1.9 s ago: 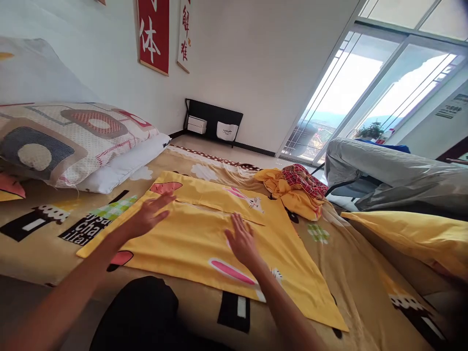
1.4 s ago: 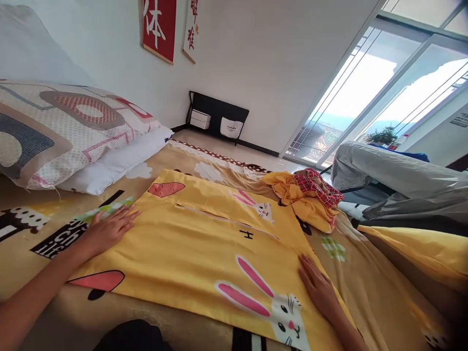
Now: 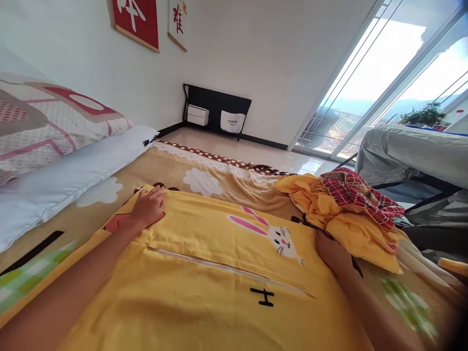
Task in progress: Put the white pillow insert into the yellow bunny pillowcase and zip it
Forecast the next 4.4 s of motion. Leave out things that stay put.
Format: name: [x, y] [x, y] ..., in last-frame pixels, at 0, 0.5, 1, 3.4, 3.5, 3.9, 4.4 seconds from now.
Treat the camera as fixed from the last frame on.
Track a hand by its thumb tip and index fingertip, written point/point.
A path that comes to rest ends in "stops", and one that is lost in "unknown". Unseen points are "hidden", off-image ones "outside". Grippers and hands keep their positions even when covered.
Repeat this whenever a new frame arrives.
left hand: [163, 198]/[168, 191] [207, 216]/[207, 205] [183, 214]/[189, 205] [51, 334]/[82, 302] outside/[141, 321] [120, 341]/[145, 299] outside/[140, 317]
right hand: [317, 237]/[316, 236] [233, 223]/[233, 213] [312, 247]/[307, 235] unknown

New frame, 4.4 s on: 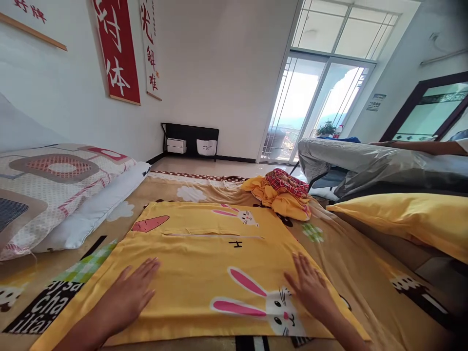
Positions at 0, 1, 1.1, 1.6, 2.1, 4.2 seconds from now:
yellow bunny pillowcase: [205, 261] [205, 261] [205, 261] [195, 262] [191, 260] [190, 257]
pink and grey patterned pillow: [51, 183] [51, 183] [51, 183] [51, 183] [51, 183] [27, 184]
left hand: [164, 281]/[172, 260] [145, 247]/[145, 234] [144, 247]/[146, 234] [144, 247]/[147, 234] [145, 246]/[147, 234] [34, 213]/[12, 211]
right hand: [271, 272]/[277, 252] [241, 253]/[237, 243] [220, 254]/[216, 243] [207, 257]/[203, 254] [213, 231]/[210, 230] [203, 254]/[196, 248]

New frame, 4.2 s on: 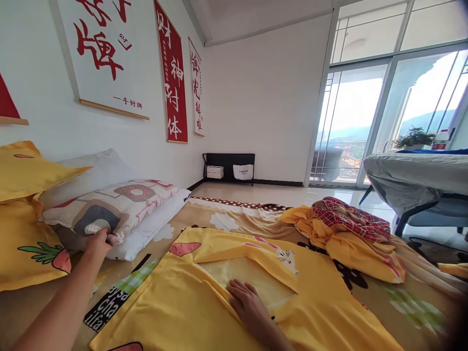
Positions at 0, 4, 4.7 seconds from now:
white pillow insert: [150, 224] [277, 248] [284, 266]
pink and grey patterned pillow: [117, 207] [217, 211] [217, 211]
left hand: [115, 230]/[106, 228] [194, 228]/[201, 227] [194, 233]/[203, 220]
right hand: [230, 298]/[224, 288] [308, 147]/[346, 93] [234, 179]/[236, 154]

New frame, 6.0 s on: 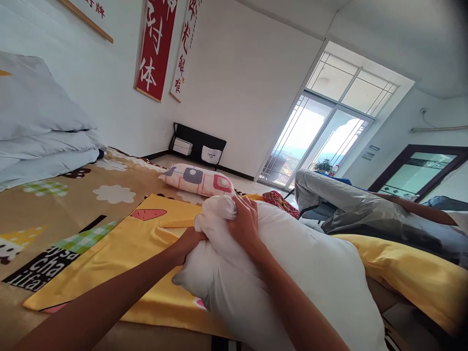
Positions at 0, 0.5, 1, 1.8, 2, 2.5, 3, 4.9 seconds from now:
yellow bunny pillowcase: [165, 253] [165, 253] [165, 253] [165, 253] [165, 253] [165, 253] [178, 266] [155, 264]
white pillow insert: [285, 278] [288, 281] [297, 283] [291, 275] [295, 278] [284, 277] [274, 254] hidden
right hand: [235, 218]/[229, 213] [213, 253]/[207, 252] [183, 294]/[185, 285] [187, 294]/[193, 267] [190, 280]/[195, 264] [226, 235]/[226, 238] [241, 203]/[243, 204] unknown

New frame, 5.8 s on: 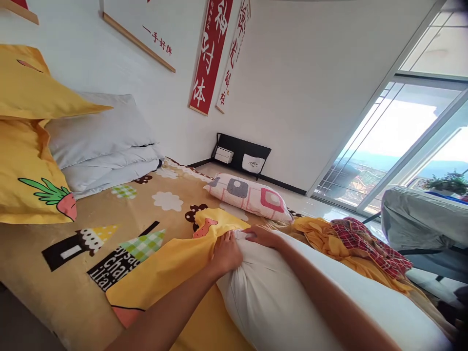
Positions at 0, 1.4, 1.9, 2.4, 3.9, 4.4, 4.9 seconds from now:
yellow bunny pillowcase: [190, 273] [193, 289] [199, 296] [209, 308] [230, 329] [218, 312] [210, 285]
white pillow insert: [318, 297] [347, 330] [381, 334] hidden hidden outside [350, 330]
left hand: [235, 251]/[233, 232] [230, 243]/[230, 234] unknown
right hand: [247, 239]/[241, 233] [243, 307]/[230, 287] [262, 264]/[242, 259] unknown

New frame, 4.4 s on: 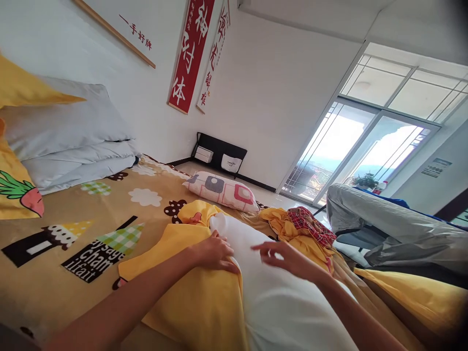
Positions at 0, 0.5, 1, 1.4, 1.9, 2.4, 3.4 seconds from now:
yellow bunny pillowcase: [194, 278] [187, 258] [195, 242] [193, 242] [197, 237] [201, 231] [203, 236]
white pillow insert: [289, 292] [286, 276] [338, 298] [349, 309] [355, 316] [392, 335] [359, 309]
left hand: [238, 273]/[223, 263] [240, 265]/[225, 262] [218, 201]/[221, 187] [215, 191]/[220, 186] [222, 194]/[229, 191] [267, 226]/[269, 222] [252, 215]/[255, 212]
right hand: [259, 260]/[251, 255] [255, 226]/[261, 233] [285, 242]/[291, 239] [278, 263]/[277, 234] [271, 277]/[262, 246] [255, 289]/[250, 266] [270, 268]/[271, 231]

